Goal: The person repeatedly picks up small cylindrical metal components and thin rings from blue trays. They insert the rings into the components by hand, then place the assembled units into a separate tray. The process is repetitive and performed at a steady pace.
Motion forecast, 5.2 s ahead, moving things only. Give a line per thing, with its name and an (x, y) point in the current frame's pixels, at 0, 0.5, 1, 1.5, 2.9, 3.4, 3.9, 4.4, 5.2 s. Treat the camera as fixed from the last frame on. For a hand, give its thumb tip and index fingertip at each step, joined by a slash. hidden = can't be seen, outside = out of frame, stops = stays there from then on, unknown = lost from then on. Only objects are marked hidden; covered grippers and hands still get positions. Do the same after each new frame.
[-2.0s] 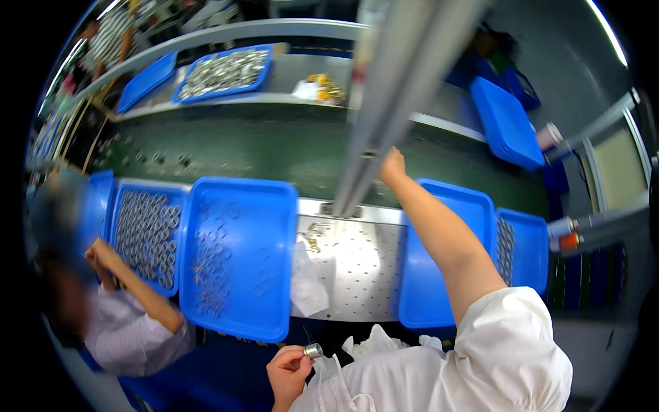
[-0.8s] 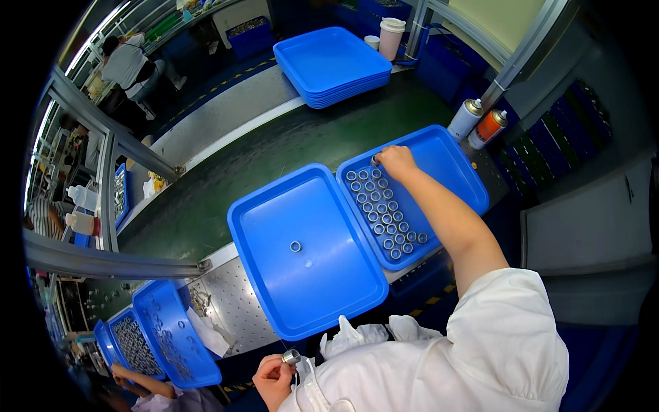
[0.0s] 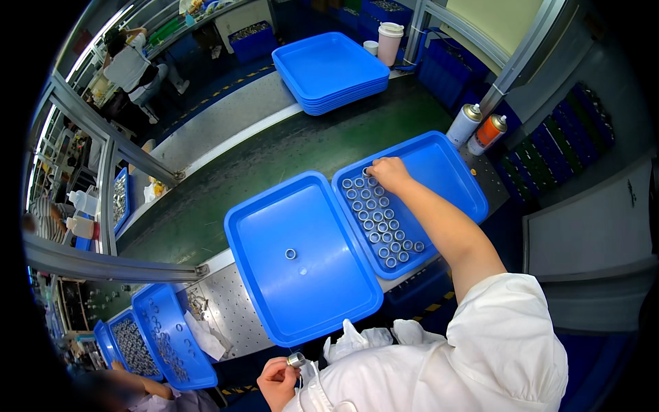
small silver metal cylinder: (297, 359) (299, 364) (299, 358) (299, 349) (269, 336) (226, 374) (215, 383) (214, 381) (209, 377)
left hand: (288, 366)/(291, 365) (298, 371)/(297, 367) (293, 363)/(295, 362) (294, 355)/(296, 355) (263, 347)/(264, 345) (227, 385)/(215, 382) (217, 391)/(204, 391) (216, 390)/(202, 387) (211, 386)/(203, 381)
right hand: (375, 174)/(372, 175) (374, 175)/(369, 173) (379, 172)/(377, 170) (384, 169)/(383, 166) (323, 284)/(320, 279) (241, 384)/(232, 379) (232, 389)/(215, 389) (231, 389)/(214, 387) (225, 385)/(208, 383)

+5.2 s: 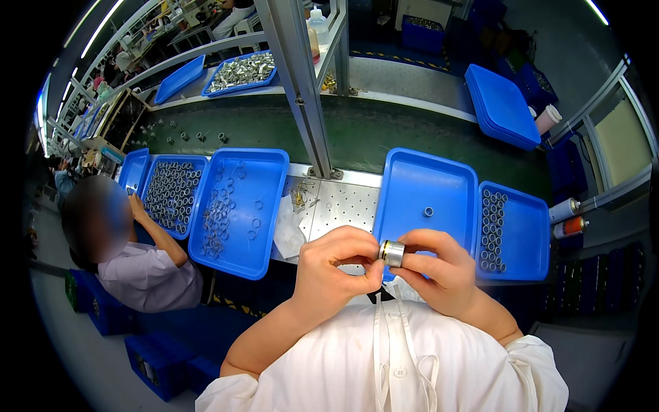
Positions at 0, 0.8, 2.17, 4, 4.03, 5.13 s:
small silver metal cylinder: (392, 253) (393, 250) (397, 230) (390, 239) (390, 240) (384, 234)
left hand: (378, 265)/(379, 255) (377, 262)/(382, 250) (385, 243)/(384, 232) (369, 249)/(376, 238) (370, 250)/(376, 239) (375, 247)/(376, 238)
right hand: (393, 271)/(398, 257) (396, 269)/(398, 256) (399, 247)/(402, 236) (396, 254)/(399, 243) (396, 255)/(399, 243) (395, 251)/(396, 238)

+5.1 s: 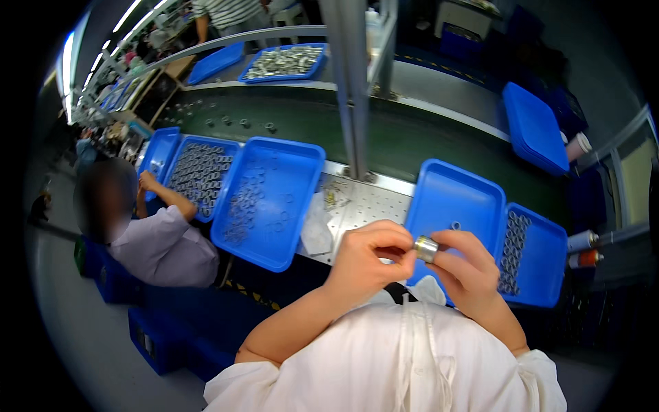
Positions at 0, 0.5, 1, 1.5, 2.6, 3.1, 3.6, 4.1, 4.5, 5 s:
small silver metal cylinder: (425, 248) (434, 247) (434, 246) (436, 238) (414, 265) (417, 269) (410, 292) (407, 317) stops
left hand: (414, 259)/(417, 251) (419, 259)/(418, 254) (417, 255)/(417, 251) (421, 250)/(414, 248) (398, 276)/(400, 267) (400, 279)/(399, 273) (402, 310)/(402, 279) (397, 330)/(398, 304) (398, 330)/(401, 299) (400, 330)/(403, 300)
right hand: (432, 266)/(437, 254) (433, 261)/(438, 250) (433, 260)/(437, 250) (444, 250)/(444, 243) (417, 277)/(423, 270) (417, 287)/(422, 274) (412, 308)/(416, 297) (411, 328)/(413, 317) stops

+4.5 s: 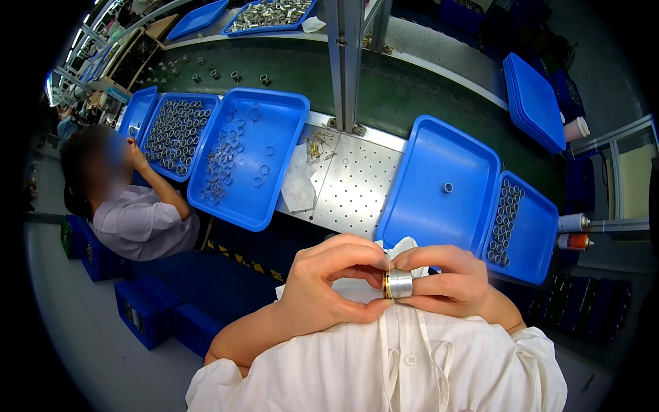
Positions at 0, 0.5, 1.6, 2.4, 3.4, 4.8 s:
small silver metal cylinder: (398, 284) (401, 282) (403, 263) (415, 232) (393, 241) (398, 237)
left hand: (386, 300)/(390, 265) (388, 300)/(392, 265) (410, 270)/(380, 251) (392, 252)/(392, 225) (371, 249)/(369, 239) (375, 249)/(374, 240)
right hand: (401, 298)/(404, 286) (404, 296)/(407, 283) (400, 288)/(406, 270) (405, 249)/(416, 242) (389, 257)/(402, 248) (399, 255)/(410, 244)

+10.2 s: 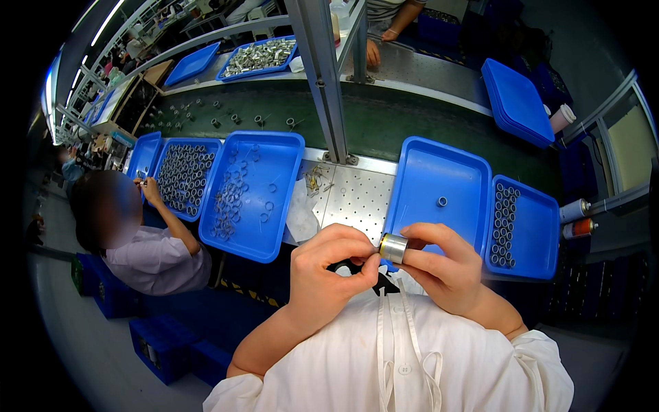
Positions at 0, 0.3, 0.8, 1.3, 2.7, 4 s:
small silver metal cylinder: (393, 248) (395, 247) (397, 251) (397, 250) (514, 244) hidden
thin ring: hidden hidden hidden hidden (257, 221) (282, 262)
left hand: (374, 259)/(371, 252) (372, 261)/(370, 256) (373, 262)/(375, 251) (376, 263)/(373, 254) (261, 225)/(259, 224) (281, 266)/(282, 263)
right hand: (398, 267)/(406, 253) (396, 265)/(405, 253) (396, 269)/(400, 252) (395, 269)/(404, 254) (512, 243)/(519, 238) (305, 139)/(307, 132)

